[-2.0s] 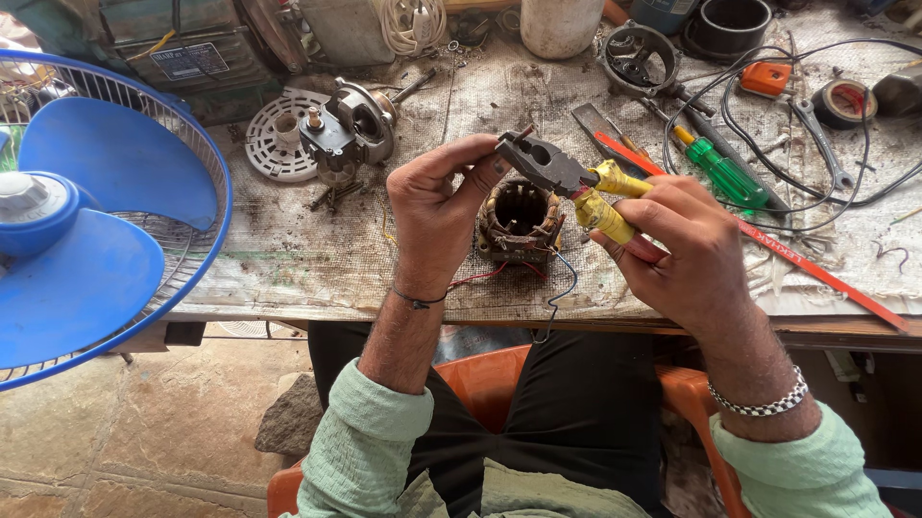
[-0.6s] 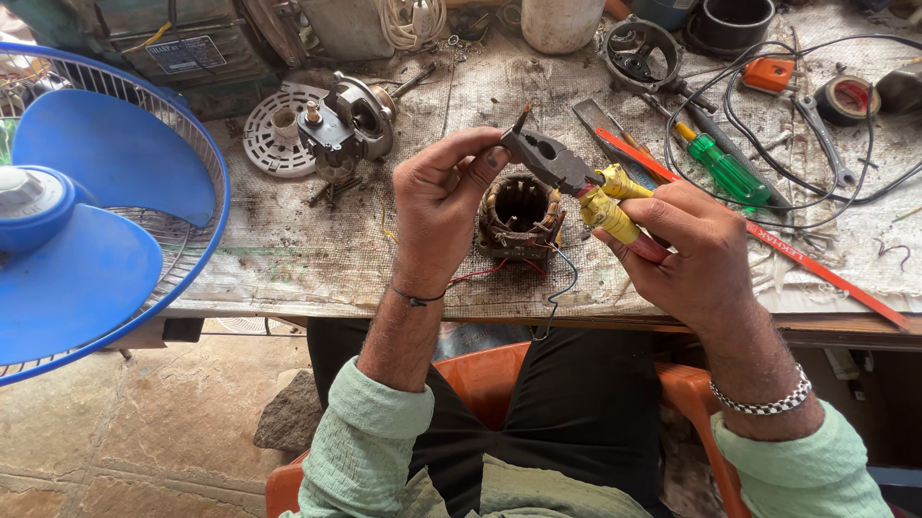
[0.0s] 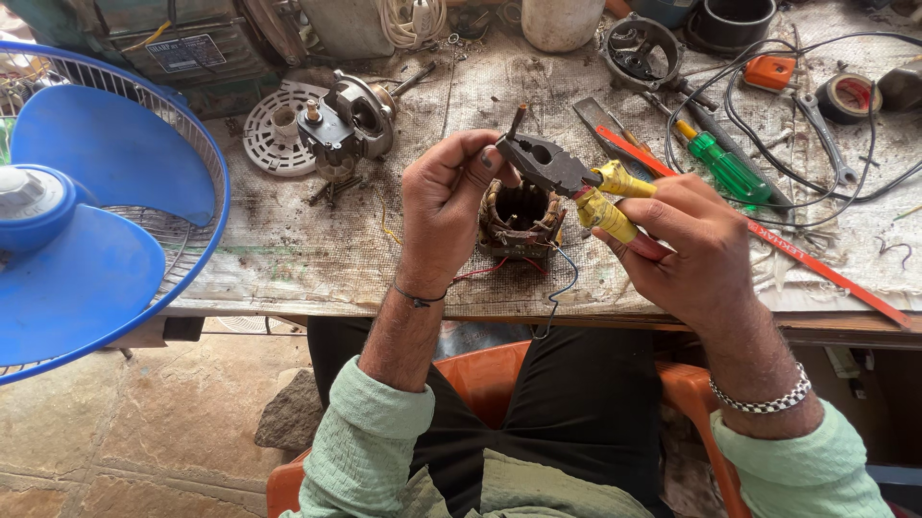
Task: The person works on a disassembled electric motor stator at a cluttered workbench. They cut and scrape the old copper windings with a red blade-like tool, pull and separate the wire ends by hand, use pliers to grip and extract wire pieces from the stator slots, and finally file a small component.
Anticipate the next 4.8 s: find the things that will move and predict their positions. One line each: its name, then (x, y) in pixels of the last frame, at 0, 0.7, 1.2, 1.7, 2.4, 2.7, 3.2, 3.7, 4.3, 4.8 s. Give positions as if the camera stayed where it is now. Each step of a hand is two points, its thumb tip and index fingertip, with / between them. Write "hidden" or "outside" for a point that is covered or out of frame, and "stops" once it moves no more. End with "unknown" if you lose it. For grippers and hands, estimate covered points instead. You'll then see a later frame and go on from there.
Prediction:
pliers with yellow-taped handles: (589, 187) (596, 184) (587, 189) (583, 198) (586, 194) (582, 189) (579, 191) (574, 186) (575, 183) (616, 158)
short piece of copper winding: (516, 124) (527, 109) (520, 112) (514, 127) (522, 114) (517, 111) (504, 124) (480, 143) (468, 138) (401, 138)
left hand: (495, 154)/(508, 142) (500, 157)/(507, 138) (492, 159)/(504, 142) (477, 159)/(500, 150) (490, 153)/(505, 149) (489, 151)/(499, 147) (475, 145)/(492, 145) (484, 145)/(485, 127) (459, 143)/(456, 128) (436, 135)/(406, 125)
right hand: (596, 232)/(618, 210) (596, 229)/(618, 206) (593, 239)/(614, 212) (588, 245)/(611, 218) (591, 240)/(613, 218) (586, 240)/(607, 210) (591, 236)/(607, 213) (616, 225)/(610, 212) (614, 219)/(609, 200) (601, 228)/(604, 199)

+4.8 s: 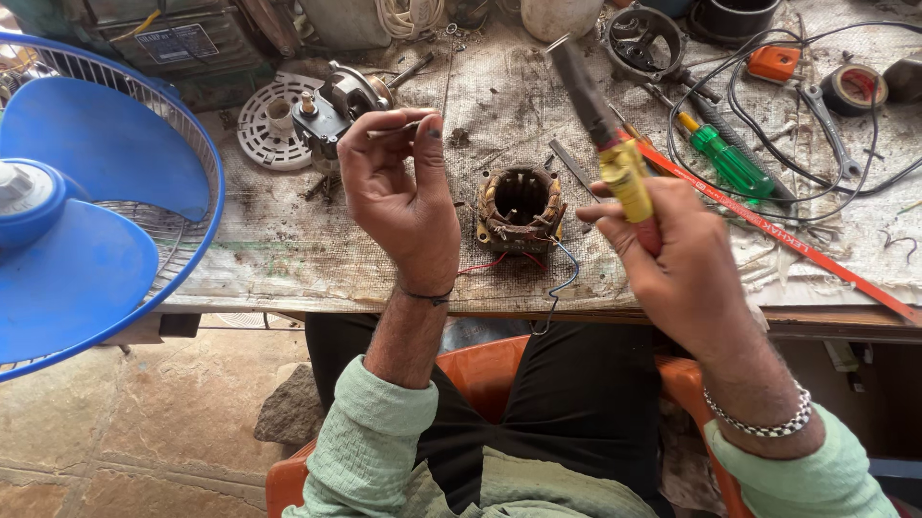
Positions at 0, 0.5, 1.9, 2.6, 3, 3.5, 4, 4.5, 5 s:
pliers with yellow-taped handles: (617, 151) (578, 163) (633, 128) (576, 177) (630, 168) (612, 186) (605, 192) (613, 188) (606, 186)
short piece of copper winding: (399, 131) (393, 138) (437, 102) (488, 128) (501, 132) (510, 138) (507, 152) (516, 143) (509, 147)
left hand: (434, 127)/(403, 117) (429, 134)/(404, 126) (458, 101)/(441, 91) (466, 129)/(479, 121) (471, 140)/(490, 136) (495, 153)/(503, 148) (491, 160)/(507, 151) (517, 165)/(514, 144) (511, 163)/(516, 145)
right hand: (602, 223)/(605, 193) (574, 239)/(584, 184) (599, 192)/(623, 158) (571, 236)/(597, 199) (610, 231)/(647, 195) (600, 239)/(629, 197) (596, 244)/(625, 207) (601, 233)/(636, 218) (595, 233)/(630, 214)

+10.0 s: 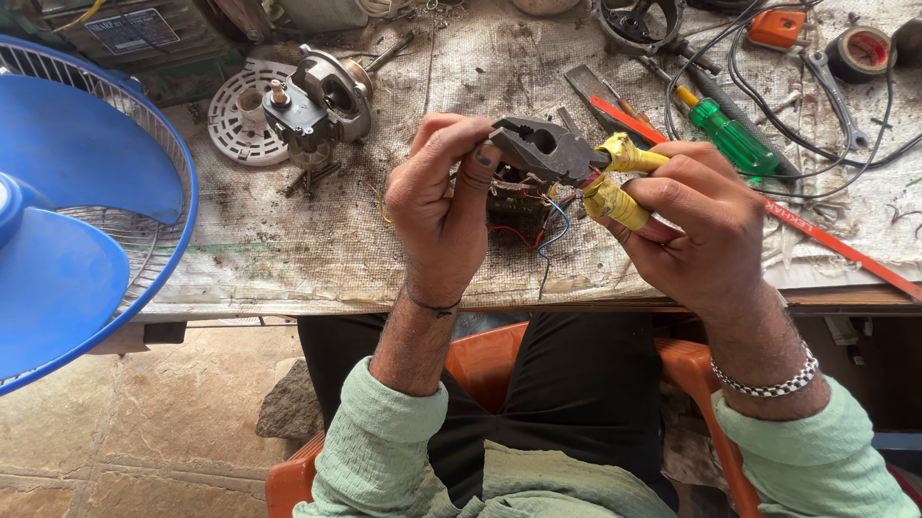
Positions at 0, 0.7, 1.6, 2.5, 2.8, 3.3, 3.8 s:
pliers with yellow-taped handles: (596, 171) (612, 156) (598, 170) (590, 177) (590, 183) (592, 165) (602, 167)
short piece of copper winding: (494, 132) (508, 113) (498, 120) (487, 135) (488, 136) (493, 117) (506, 112)
left hand: (498, 148)/(499, 129) (498, 140)/(498, 115) (498, 142)/(492, 117) (475, 143)/(494, 148) (479, 149)/(504, 160) (494, 142)/(496, 114) (499, 141)/(503, 117)
right hand: (601, 212)/(630, 197) (596, 214)/(633, 192) (590, 211)/(621, 195) (594, 217)/(619, 199) (588, 224)/(604, 201) (585, 219)/(616, 191) (591, 216)/(618, 194)

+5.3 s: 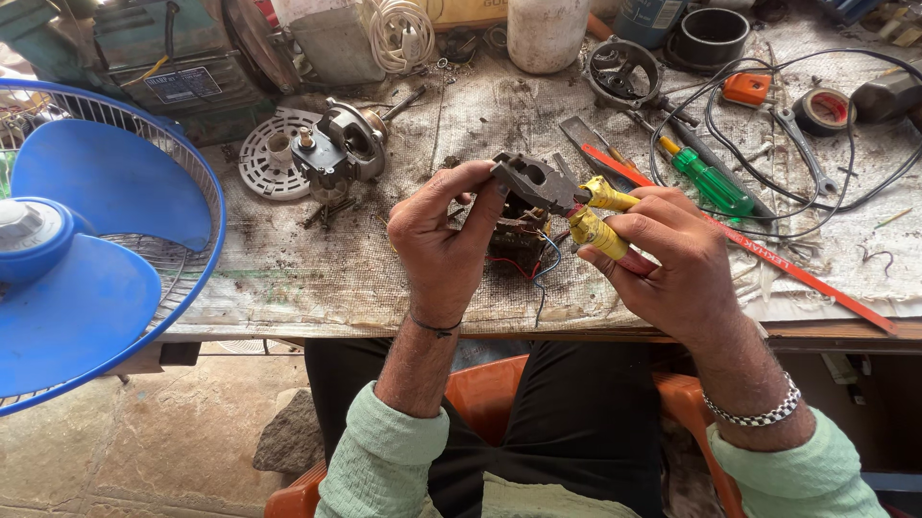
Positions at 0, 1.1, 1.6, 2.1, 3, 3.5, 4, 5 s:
short piece of copper winding: (498, 167) (531, 151) (535, 153) (511, 153) (519, 146) stops

